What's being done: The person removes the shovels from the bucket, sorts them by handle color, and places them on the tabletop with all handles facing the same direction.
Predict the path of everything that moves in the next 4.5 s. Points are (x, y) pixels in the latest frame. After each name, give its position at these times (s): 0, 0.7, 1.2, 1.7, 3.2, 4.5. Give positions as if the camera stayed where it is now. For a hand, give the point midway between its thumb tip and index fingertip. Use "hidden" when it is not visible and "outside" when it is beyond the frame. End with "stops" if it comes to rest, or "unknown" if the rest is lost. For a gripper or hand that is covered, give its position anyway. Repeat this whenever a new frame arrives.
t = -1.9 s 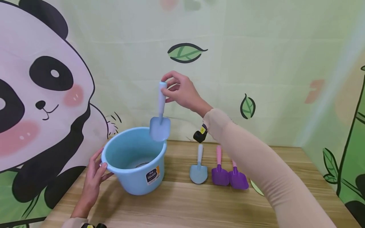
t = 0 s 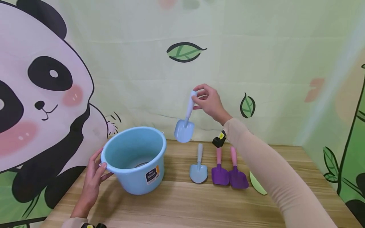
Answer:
light blue toy shovel: (186, 121) (184, 134) (184, 141) (183, 148) (183, 161) (183, 163)
right hand: (190, 96) (187, 108) (187, 116) (186, 123) (185, 135) (186, 140)

